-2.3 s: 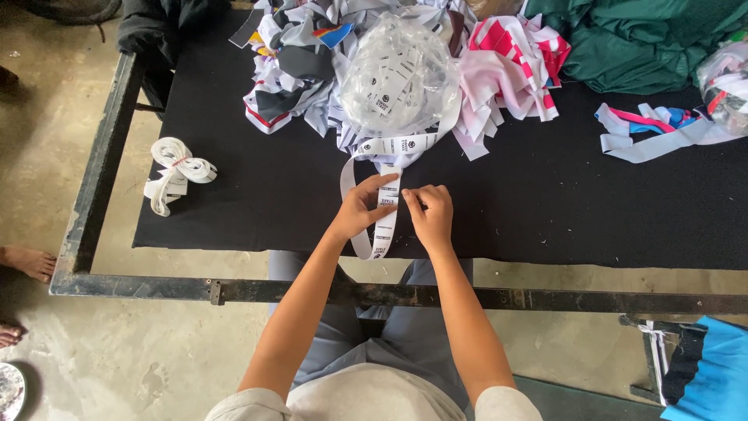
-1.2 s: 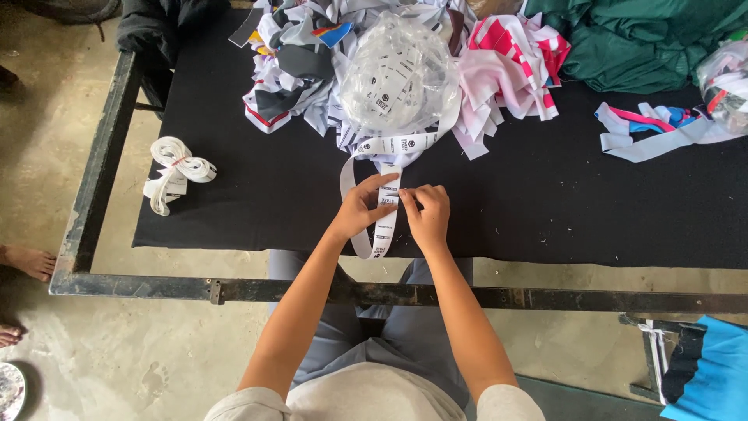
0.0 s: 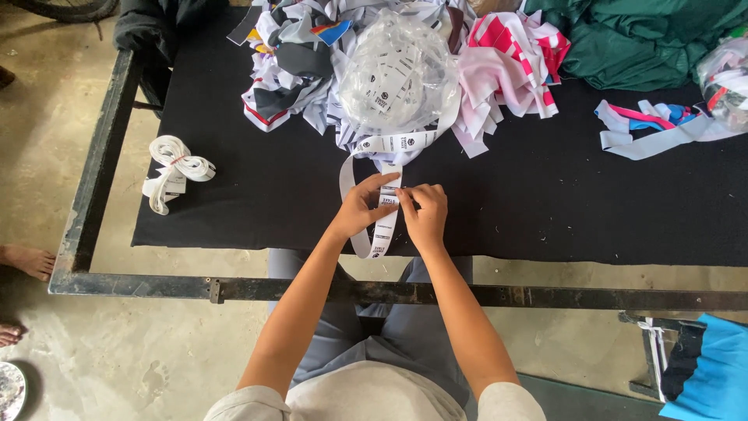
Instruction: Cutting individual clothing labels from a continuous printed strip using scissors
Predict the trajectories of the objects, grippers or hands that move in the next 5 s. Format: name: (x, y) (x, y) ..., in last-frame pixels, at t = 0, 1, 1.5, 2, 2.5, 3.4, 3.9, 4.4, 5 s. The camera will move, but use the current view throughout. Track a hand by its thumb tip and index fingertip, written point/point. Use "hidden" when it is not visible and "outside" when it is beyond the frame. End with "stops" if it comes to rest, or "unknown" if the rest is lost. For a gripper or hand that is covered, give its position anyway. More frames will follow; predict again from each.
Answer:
white printed label strip: (385, 227) (384, 235) (377, 226) (379, 229) (349, 177) (347, 173) (378, 231) (375, 234) (377, 174)
small thread snips: (411, 199) (422, 193) (434, 190) (432, 167) (407, 67) (426, 143) (420, 193) (432, 189) (511, 201)
single white clothing label: hidden (399, 184) (398, 182) (423, 167) (401, 83) hidden hidden hidden hidden
left hand: (393, 209)/(395, 176) (399, 215)/(401, 177) (387, 202)/(383, 164) (392, 204)/(397, 170) (392, 204)/(402, 171) (390, 196)/(380, 159) (393, 204)/(383, 164) (398, 214)/(393, 170) (327, 169)/(317, 149)
right hand: (396, 189)/(401, 197) (402, 195)/(405, 191) (410, 193)/(406, 191) (427, 165)/(425, 160) (411, 75)/(413, 72) (413, 138)/(417, 144) (398, 202)/(397, 188) (402, 196)/(404, 187) (491, 184)/(497, 182)

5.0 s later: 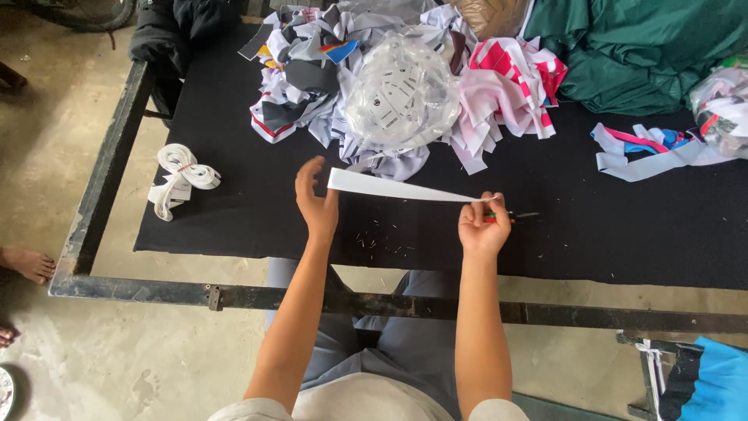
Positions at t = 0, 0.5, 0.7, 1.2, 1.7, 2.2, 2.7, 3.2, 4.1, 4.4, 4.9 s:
white printed label strip: (380, 186) (381, 207) (383, 214) (376, 216) (407, 196) (405, 188) (413, 179) (416, 195) (419, 181) (433, 185) (427, 181)
small thread snips: (511, 216) (511, 210) (508, 209) (420, 220) (466, 206) (450, 206) (491, 210) (410, 223) (484, 211) (500, 222) (495, 222)
left hand: (331, 179)/(322, 160) (356, 189)/(347, 156) (360, 196)/(366, 173) (376, 196)/(368, 171) (397, 213)/(408, 185) (390, 203)/(396, 197) (362, 189)/(365, 184) (380, 198)/(379, 195) (365, 191)/(376, 180) (351, 187)/(358, 173) (309, 182)/(306, 161)
right hand: (491, 199)/(497, 198) (478, 195)/(484, 191) (474, 195)/(482, 188) (400, 211)/(403, 187) (445, 197)/(433, 178) (423, 202)/(416, 182) (472, 196)/(467, 174) (396, 216)/(395, 186) (460, 199)/(471, 176) (492, 200)/(493, 199) (489, 202)/(517, 193)

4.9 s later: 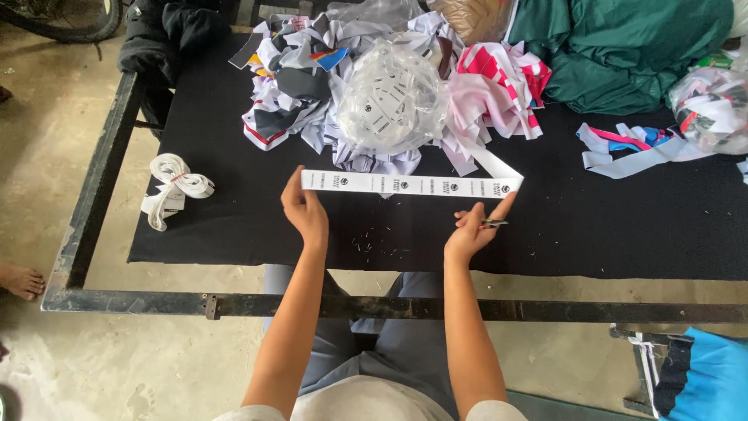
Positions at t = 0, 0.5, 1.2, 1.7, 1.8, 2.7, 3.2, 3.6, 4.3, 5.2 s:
white printed label strip: (421, 185) (390, 211) (372, 197) (356, 187) (355, 187) (391, 204) (387, 206) (393, 211) (395, 230) (393, 223)
small thread snips: (489, 223) (434, 217) (419, 228) (420, 225) (420, 225) (435, 211) (420, 218) stops
left hand: (305, 189)/(301, 168) (374, 211)/(371, 174) (366, 193)/(365, 176) (359, 198)/(344, 183) (352, 197)/(346, 182) (384, 221)/(384, 195) (387, 210)/(389, 205) (383, 204)/(383, 198) (389, 218)/(398, 203) (398, 230)/(400, 210)
right hand: (481, 203)/(509, 194) (424, 208)/(421, 193) (412, 213)/(413, 190) (412, 211)/(413, 191) (412, 211)/(413, 190) (413, 209)/(413, 187) (400, 213)/(404, 196) (409, 209)/(413, 216) (413, 207)/(420, 221) (403, 213)/(410, 221)

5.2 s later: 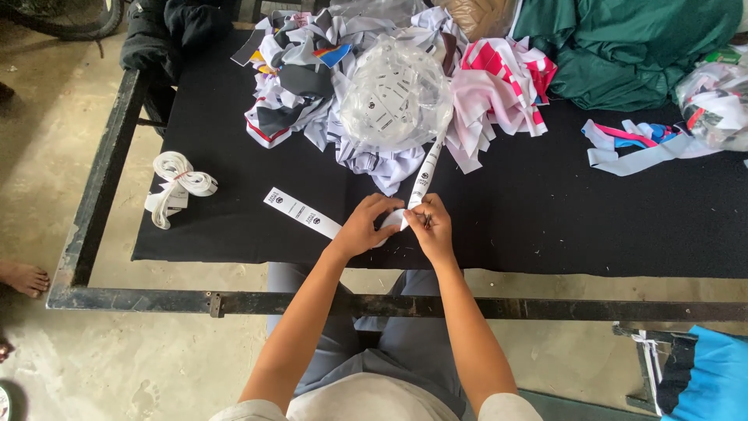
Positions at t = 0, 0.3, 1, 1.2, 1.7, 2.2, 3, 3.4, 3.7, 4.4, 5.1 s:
white printed label strip: (395, 220) (400, 217) (418, 188) (412, 192) (412, 189) (404, 194) (403, 198) (416, 191) (409, 186) (420, 192) (450, 187)
small thread snips: (427, 218) (434, 217) (509, 214) (508, 213) (507, 212) (507, 212) (506, 213) (508, 211) (452, 211) (475, 212) (532, 231)
left hand: (401, 227)/(403, 207) (389, 215)/(395, 210) (331, 190)/(335, 174) (316, 188)/(312, 164) (295, 180)/(298, 171) (282, 171)/(289, 184) (282, 177)/(286, 190) (310, 176)/(290, 160) (389, 207)/(387, 180) (382, 206)/(378, 203) (338, 179)/(332, 184)
right hand: (405, 211)/(412, 218) (415, 206)/(421, 213) (492, 200)/(489, 208) (490, 199)/(487, 208) (490, 196)/(483, 206) (488, 197)/(483, 205) (483, 199)/(483, 206) (486, 197)/(483, 203) (439, 201)/(438, 191) (465, 200)/(464, 185) (522, 216)/(528, 206)

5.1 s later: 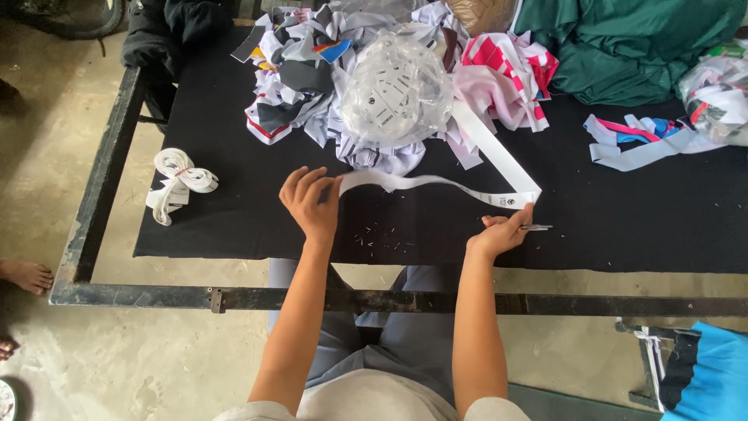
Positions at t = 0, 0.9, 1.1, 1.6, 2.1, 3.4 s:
small thread snips: (533, 228) (441, 196) (427, 212) (422, 216) (434, 211) (414, 221)
left hand: (338, 175)/(332, 181) (392, 200)/(387, 196) (395, 205)/(390, 185) (386, 203)/(381, 186) (394, 205)/(386, 186) (386, 198)/(386, 180)
right hand: (523, 213)/(529, 203) (435, 191)/(437, 175) (412, 205)/(413, 189) (409, 209)/(411, 188) (422, 202)/(425, 186) (401, 214)/(406, 187)

